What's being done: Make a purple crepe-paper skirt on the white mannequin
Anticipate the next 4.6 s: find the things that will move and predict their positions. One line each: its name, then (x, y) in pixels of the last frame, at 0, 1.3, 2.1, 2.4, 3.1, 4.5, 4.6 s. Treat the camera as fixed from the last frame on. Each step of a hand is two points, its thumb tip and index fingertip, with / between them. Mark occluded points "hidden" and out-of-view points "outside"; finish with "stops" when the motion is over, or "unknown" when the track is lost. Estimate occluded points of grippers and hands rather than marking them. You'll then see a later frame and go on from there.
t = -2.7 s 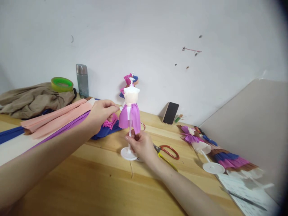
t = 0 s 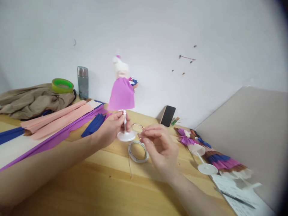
white mannequin with purple skirt: (123, 99) hidden (127, 153) (123, 159) (122, 160) (118, 163) (118, 163)
white tape roll: (139, 152) (139, 151) (156, 169) stops
right hand: (145, 138)/(144, 137) (147, 160)/(146, 161) (156, 167)/(166, 169) (155, 169)/(165, 170) (155, 163)/(161, 167) (133, 179)/(124, 158) (133, 179)/(123, 159)

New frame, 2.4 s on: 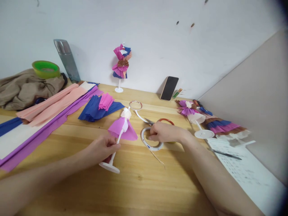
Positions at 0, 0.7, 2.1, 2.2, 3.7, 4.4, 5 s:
white mannequin with purple skirt: (121, 134) (119, 135) (116, 139) stops
purple crepe-paper sheet: (53, 126) (53, 126) (53, 126) (53, 126) (53, 126) (44, 127) (34, 103)
left hand: (123, 147)/(111, 156) (116, 145)/(103, 154) (108, 128)/(107, 131) (107, 127)/(107, 131) (107, 128)/(105, 139) (70, 110)/(70, 111) (3, 80)/(9, 82)
right hand: (151, 139)/(160, 139) (151, 134)/(157, 137) (129, 149)/(119, 134) (129, 149)/(119, 135) (143, 126)/(137, 127) (144, 124)/(143, 130) (143, 124)/(143, 129)

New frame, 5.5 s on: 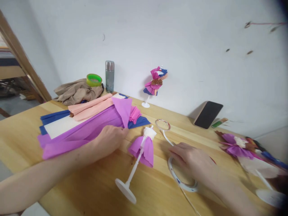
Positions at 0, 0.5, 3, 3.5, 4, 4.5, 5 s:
purple crepe-paper sheet: (88, 128) (96, 125) hidden (172, 130) (150, 120) (158, 116) (166, 114)
left hand: (116, 135)/(121, 138) (109, 116)/(101, 118) unknown

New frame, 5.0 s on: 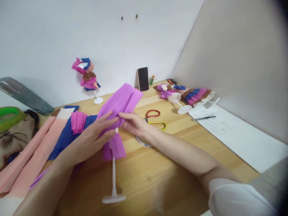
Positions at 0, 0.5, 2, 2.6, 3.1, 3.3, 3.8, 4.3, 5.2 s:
purple crepe-paper sheet: (101, 125) (103, 130) (97, 131) (98, 132) (91, 142) (95, 138) (84, 141) (97, 135) (82, 133)
left hand: (115, 129)/(118, 118) (113, 126)/(105, 103) (98, 118)/(98, 116) (101, 118)/(96, 120) (107, 135)/(109, 118) (112, 136)/(110, 114) (99, 128)/(101, 135) (90, 132)/(87, 111) (80, 126)/(81, 126)
right hand: (118, 114)/(116, 110) (121, 123)/(120, 115) (115, 118)/(122, 119) (114, 124)/(119, 123) (107, 131)/(108, 127) (108, 130)/(106, 123) (108, 136)/(106, 128) (110, 135)/(108, 126) (114, 128)/(112, 120)

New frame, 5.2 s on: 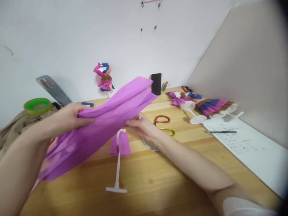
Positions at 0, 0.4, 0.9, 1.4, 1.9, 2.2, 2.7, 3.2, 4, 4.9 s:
purple crepe-paper sheet: (97, 125) (77, 120) (69, 150) (82, 143) (83, 137) (82, 145) (81, 159) (82, 158) (76, 153) (74, 151)
scissors with red and yellow handles: (160, 125) (160, 125) (160, 125) (159, 125) (165, 122) (157, 155) (170, 186) (154, 173) stops
right hand: (123, 125)/(123, 118) (104, 119)/(104, 119) (156, 131)/(152, 132) (166, 129)/(154, 123) (160, 126)/(158, 114) (148, 157)/(143, 155) (184, 192)/(165, 180) (156, 163)/(143, 153) (126, 121)/(130, 125) (131, 116)/(130, 107)

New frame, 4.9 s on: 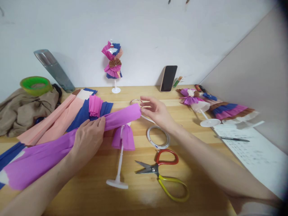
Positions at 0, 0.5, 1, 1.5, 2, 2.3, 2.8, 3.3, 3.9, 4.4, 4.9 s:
purple crepe-paper sheet: (74, 139) (73, 144) (76, 144) (71, 148) (72, 148) (73, 148) (71, 148) (71, 148) (69, 151) (72, 151) (80, 139)
scissors with red and yellow handles: (162, 172) (159, 173) (162, 173) (162, 173) (162, 173) (162, 173) (162, 173) (161, 175) (168, 175) (188, 146) (205, 153)
white tape roll: (158, 137) (158, 137) (158, 137) (158, 137) (158, 137) (158, 137) (158, 137) (158, 137) (158, 137) (158, 137) (171, 144)
left hand: (96, 126)/(104, 121) (97, 133)/(104, 125) (99, 141)/(101, 130) (99, 133)/(96, 138) (97, 136)/(93, 142) (98, 136)/(96, 136) (107, 142)/(108, 126) (100, 142)/(105, 131) (98, 143)/(105, 136) (115, 149)/(120, 135) (166, 132)/(164, 136)
right hand: (140, 109)/(140, 99) (174, 183)/(152, 166) (171, 167)/(160, 160) (139, 124)/(138, 116) (134, 119)/(136, 115) (132, 124)/(134, 115) (131, 121)/(131, 114) (165, 173)/(151, 162) (172, 175)/(160, 163) (193, 145)/(172, 139) (212, 161)/(185, 141)

